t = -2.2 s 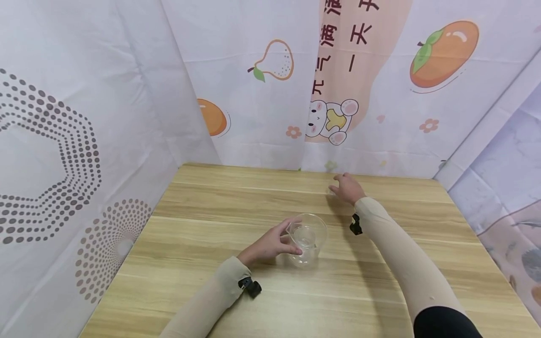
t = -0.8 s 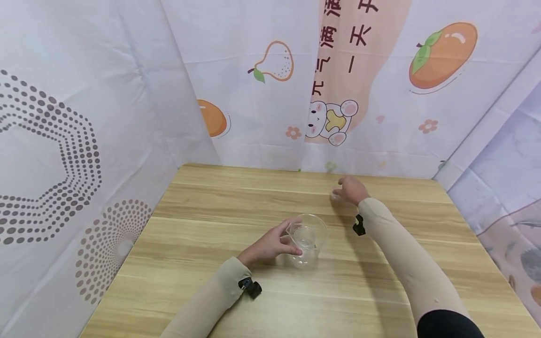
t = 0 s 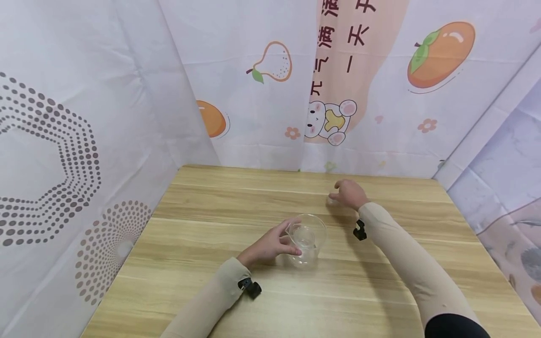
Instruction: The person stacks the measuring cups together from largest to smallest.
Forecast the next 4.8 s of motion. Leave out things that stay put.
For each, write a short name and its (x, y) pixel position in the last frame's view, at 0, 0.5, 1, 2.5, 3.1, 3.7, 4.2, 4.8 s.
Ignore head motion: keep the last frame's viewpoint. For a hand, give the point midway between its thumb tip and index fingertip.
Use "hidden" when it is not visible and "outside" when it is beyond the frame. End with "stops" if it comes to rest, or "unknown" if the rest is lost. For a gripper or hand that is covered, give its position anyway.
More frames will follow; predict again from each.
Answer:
right hand: (333, 193) (331, 190) (329, 188) (327, 185) (325, 186) (322, 186) (319, 187) (319, 190)

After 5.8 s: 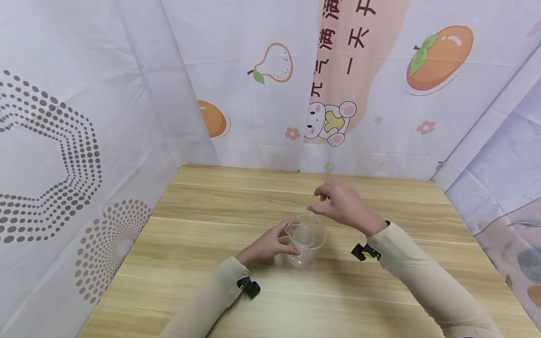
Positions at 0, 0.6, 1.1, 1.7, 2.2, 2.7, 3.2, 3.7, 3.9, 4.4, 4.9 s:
small clear measuring cup: (317, 207) (313, 216) (311, 221) (308, 229) (305, 233) (304, 236) (303, 239) stops
right hand: (311, 204) (307, 213) (304, 218) (302, 225) (301, 231) (300, 235) (296, 237) (294, 241) (294, 241) (295, 240) (292, 236)

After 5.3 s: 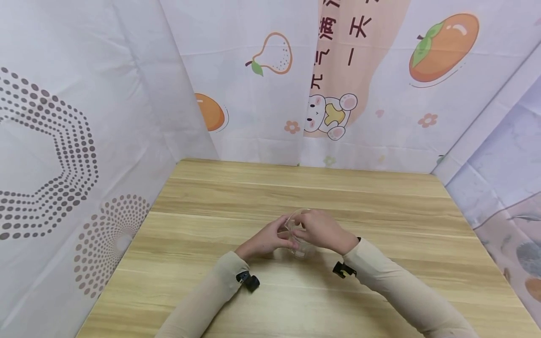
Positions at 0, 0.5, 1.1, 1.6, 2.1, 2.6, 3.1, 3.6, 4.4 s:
right hand: (291, 232) (291, 228) (298, 222) (312, 219) (313, 229) (310, 233) stops

